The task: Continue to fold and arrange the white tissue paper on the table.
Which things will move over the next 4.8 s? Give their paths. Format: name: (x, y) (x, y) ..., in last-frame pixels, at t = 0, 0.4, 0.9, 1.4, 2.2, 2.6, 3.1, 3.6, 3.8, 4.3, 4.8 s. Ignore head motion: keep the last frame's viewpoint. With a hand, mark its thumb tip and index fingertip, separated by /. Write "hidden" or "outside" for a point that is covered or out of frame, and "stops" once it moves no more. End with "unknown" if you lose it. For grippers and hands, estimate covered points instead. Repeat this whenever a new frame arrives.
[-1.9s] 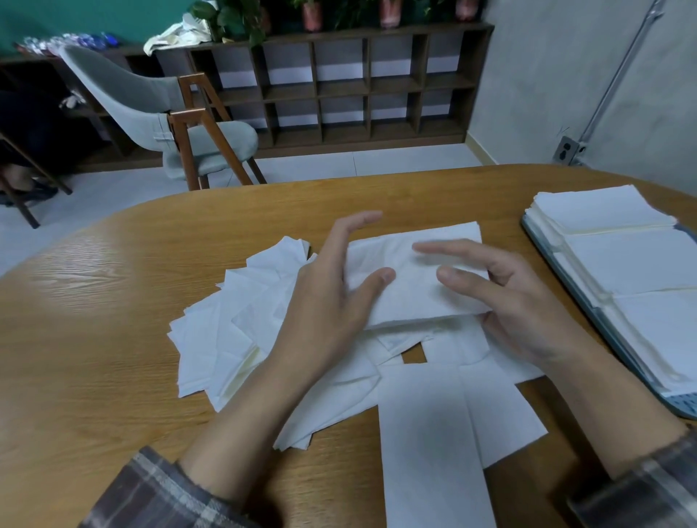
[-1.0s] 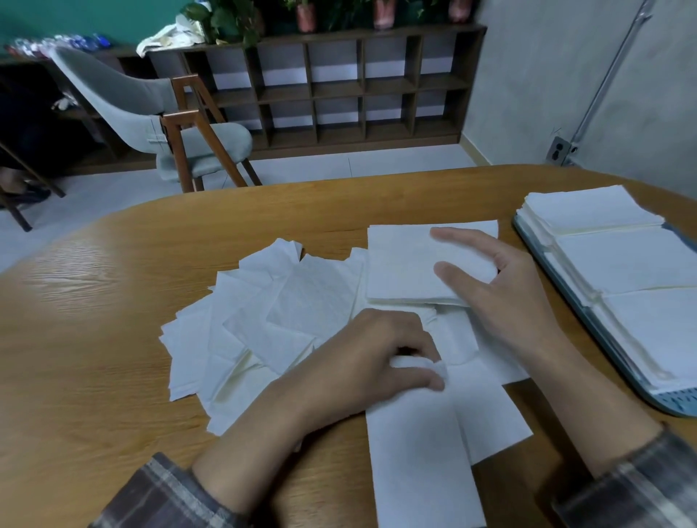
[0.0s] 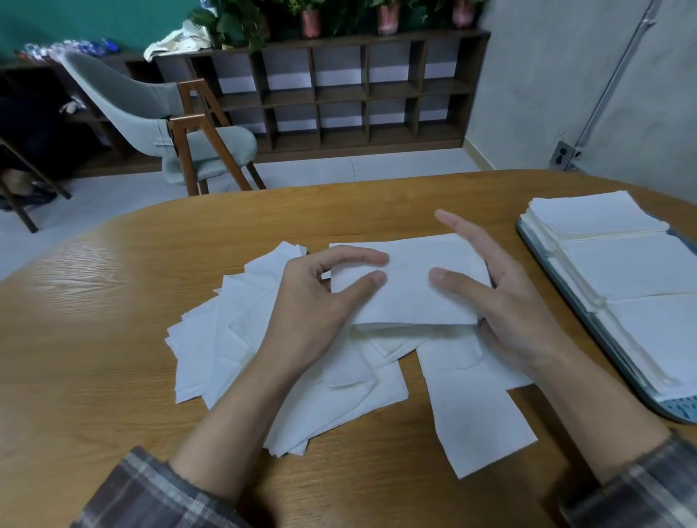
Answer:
stack of folded white tissues: (412, 283) (413, 287) (427, 272) (444, 290) (513, 267) (507, 263) (502, 264) (491, 268) (478, 244) (461, 257) (443, 253)
white tissue sheet: (412, 283) (413, 285) (427, 271) hidden hidden hidden hidden hidden hidden hidden hidden
white tissue sheet: (449, 348) (449, 348) (449, 348) (449, 348) (478, 334) (463, 313) (439, 299) (382, 307) (391, 327) (396, 340) (421, 332)
left hand: (378, 276)/(383, 263) (392, 279)/(393, 266) (400, 268)/(371, 220) (419, 304)/(401, 231) (452, 332)/(445, 335) (413, 291)/(415, 290) (399, 272)/(407, 254) (361, 291)/(368, 239) (352, 310)/(382, 276) (382, 312)/(384, 316) (383, 308)/(396, 277)
right hand: (432, 271)/(440, 212) (424, 277)/(447, 197) (453, 258)/(485, 179) (460, 289)/(449, 265) (527, 276)/(522, 246) (520, 278)/(513, 247) (513, 277)/(505, 249) (501, 272)/(494, 249) (496, 245)/(488, 224) (478, 255)/(470, 233) (484, 244)/(452, 240)

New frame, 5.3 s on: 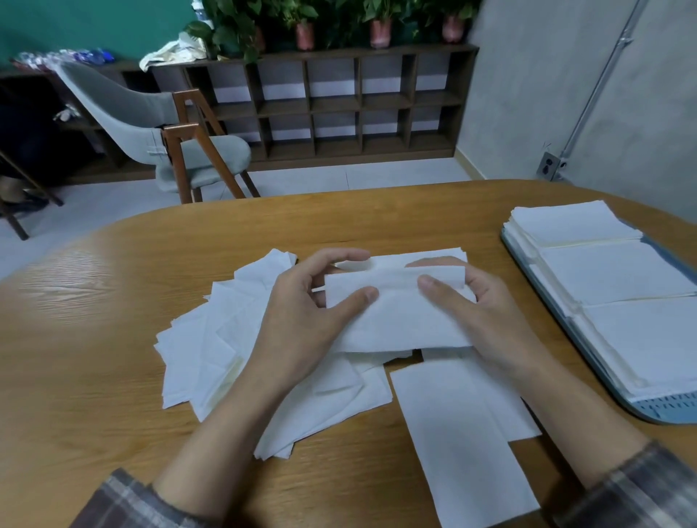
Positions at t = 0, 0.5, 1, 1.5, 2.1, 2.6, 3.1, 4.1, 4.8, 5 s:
stack of folded white tissues: (403, 263) (399, 300) (400, 290) (427, 281) (425, 284) (426, 283) (421, 251) (416, 296) (416, 287) (428, 280)
white tissue sheet: (399, 309) (398, 298) (400, 288) hidden hidden hidden hidden hidden hidden hidden
white tissue sheet: (462, 444) (462, 444) (462, 444) (462, 444) (450, 445) (453, 430) (422, 306) (415, 297) (415, 289) hidden
left hand: (373, 291)/(367, 259) (368, 288)/(361, 260) (375, 287)/(352, 232) (444, 392)/(449, 356) (430, 384)/(451, 339) (424, 378)/(429, 358) (381, 293)/(374, 270) (385, 300)/(385, 280) (391, 301)/(375, 234) (412, 325)/(416, 281)
right hand: (425, 281)/(412, 271) (426, 271)/(435, 215) (432, 293)/(417, 262) (444, 284)/(433, 258) (443, 288)/(430, 264) (443, 286)/(429, 263) (488, 240)/(427, 260) (439, 270)/(448, 215) (437, 293)/(425, 270) (443, 285)/(432, 261)

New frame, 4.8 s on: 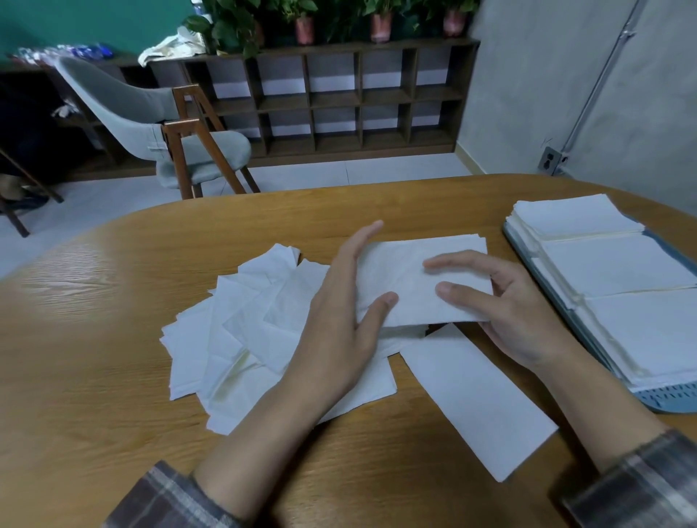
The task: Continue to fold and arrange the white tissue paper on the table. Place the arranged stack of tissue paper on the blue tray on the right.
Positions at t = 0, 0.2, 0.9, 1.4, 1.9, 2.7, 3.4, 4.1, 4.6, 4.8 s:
stack of folded white tissues: (420, 280) (432, 274) (429, 274) (422, 262) (410, 293) (425, 283) (422, 313) (460, 288) (610, 235) (623, 236)
white tissue sheet: (478, 398) (478, 398) (487, 389) (439, 319) (410, 291) (425, 279) hidden hidden hidden hidden
left hand: (395, 293)/(379, 227) (416, 317)/(421, 274) (439, 364)/(438, 366) (406, 303)/(416, 294) (374, 281)/(369, 257) (370, 256)/(364, 224) (408, 318)/(412, 296) (449, 290)/(456, 256) (581, 246)/(578, 215) (596, 249)/(585, 225)
right hand: (440, 286)/(429, 263) (447, 278)/(435, 254) (448, 275)/(434, 254) (496, 232)/(432, 262) (438, 274)/(425, 249) (450, 268)/(464, 205) (436, 316)/(428, 278) (485, 292)/(479, 253) (642, 242)/(638, 206) (654, 243)/(653, 210)

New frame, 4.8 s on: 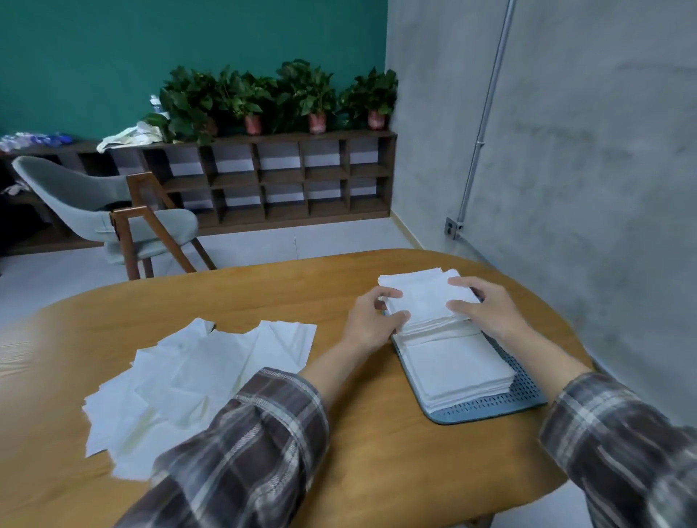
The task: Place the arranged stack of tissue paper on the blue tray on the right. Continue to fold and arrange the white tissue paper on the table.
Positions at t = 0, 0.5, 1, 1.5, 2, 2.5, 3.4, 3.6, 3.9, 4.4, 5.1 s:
stack of folded white tissues: (429, 302) (433, 317) stops
white tissue sheet: hidden hidden hidden hidden hidden (222, 362) (228, 354) (235, 360) (244, 353) (237, 373) (274, 332)
left hand: (407, 312)/(401, 296) (411, 319)/(409, 309) (429, 324)/(411, 293) (427, 328)/(409, 299) (368, 316)/(354, 279) (218, 385)/(212, 353) (221, 377)/(228, 352) (219, 377)/(223, 355) (212, 370)/(217, 353) (227, 357)/(234, 344) (230, 374)/(227, 353)
right hand: (447, 305)/(446, 283) (453, 316)/(451, 299) (433, 312)/(431, 286) (433, 315)/(429, 292) (388, 309)/(385, 282) (253, 363)/(248, 333) (249, 355)/(245, 353) (255, 355)/(252, 356) (260, 343)/(255, 328) (238, 356)/(256, 334) (286, 329)/(275, 323)

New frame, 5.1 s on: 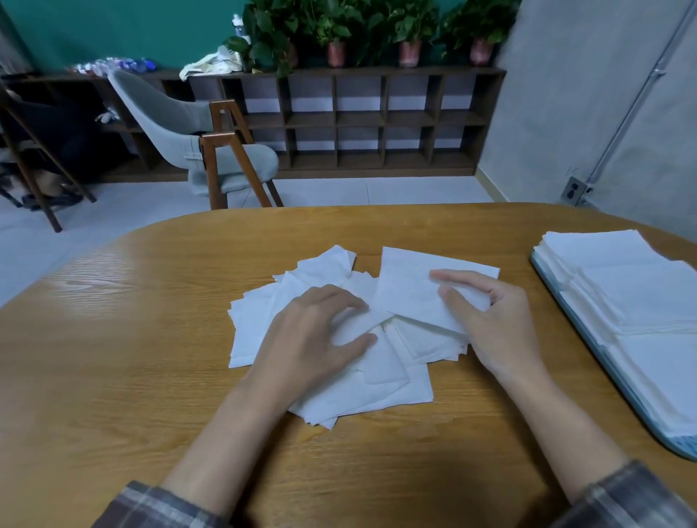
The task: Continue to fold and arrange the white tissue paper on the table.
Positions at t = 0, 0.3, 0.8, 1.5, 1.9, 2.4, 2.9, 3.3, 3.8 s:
white tissue sheet: (433, 288) (436, 284) (423, 285) (404, 288) (394, 321) (433, 295) (420, 314) (425, 317) (440, 298)
white tissue sheet: (354, 316) (355, 312) (386, 318) (391, 324) (389, 324) (433, 296) hidden hidden hidden
white tissue sheet: (365, 379) (365, 379) (365, 379) (365, 379) (365, 379) (365, 379) (356, 363) (357, 368) (389, 358)
left hand: (372, 334)/(365, 306) (360, 317)/(362, 314) (365, 297)/(373, 305) (368, 295)/(360, 300) (367, 297)/(356, 293) (366, 365)/(399, 341) (371, 305)/(377, 297) (382, 311)/(377, 293) (389, 334)/(388, 304)
right hand: (446, 286)/(434, 277) (453, 285)/(438, 269) (418, 291)/(402, 302) (418, 298)/(410, 303) (411, 304)/(420, 261) (450, 292)/(434, 272) (401, 322)/(390, 298) (395, 322)/(393, 314) (422, 300)/(418, 309)

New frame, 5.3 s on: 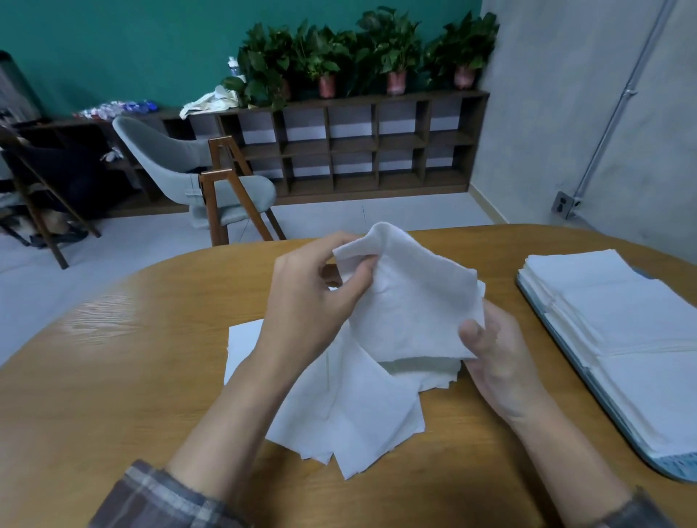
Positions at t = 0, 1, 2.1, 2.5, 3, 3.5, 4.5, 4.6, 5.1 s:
white tissue sheet: (477, 296) (418, 362) (401, 343) (408, 336) (438, 319) (424, 311) (404, 342) (404, 340) (405, 332)
white tissue sheet: (412, 296) (418, 325) (400, 341) (406, 339) (436, 322) hidden hidden hidden hidden
white tissue sheet: (368, 403) (368, 403) (368, 403) (368, 403) (376, 414) (389, 370) (391, 351) (393, 350) (397, 342)
left hand: (367, 259)/(375, 256) (367, 308)/(380, 306) (380, 307)/(378, 304) (387, 310)/(385, 294) (377, 371)/(388, 347) (381, 335)/(380, 332) (384, 320)/(376, 300) (385, 322)/(379, 301) (383, 318)/(373, 282)
right hand: (456, 324)/(425, 298) (477, 290)/(431, 283) (417, 317)/(429, 268) (428, 314)/(433, 285) (452, 317)/(435, 306) (437, 308)/(424, 306) (411, 328)/(425, 273) (412, 326)/(428, 270) (419, 328)/(409, 310)

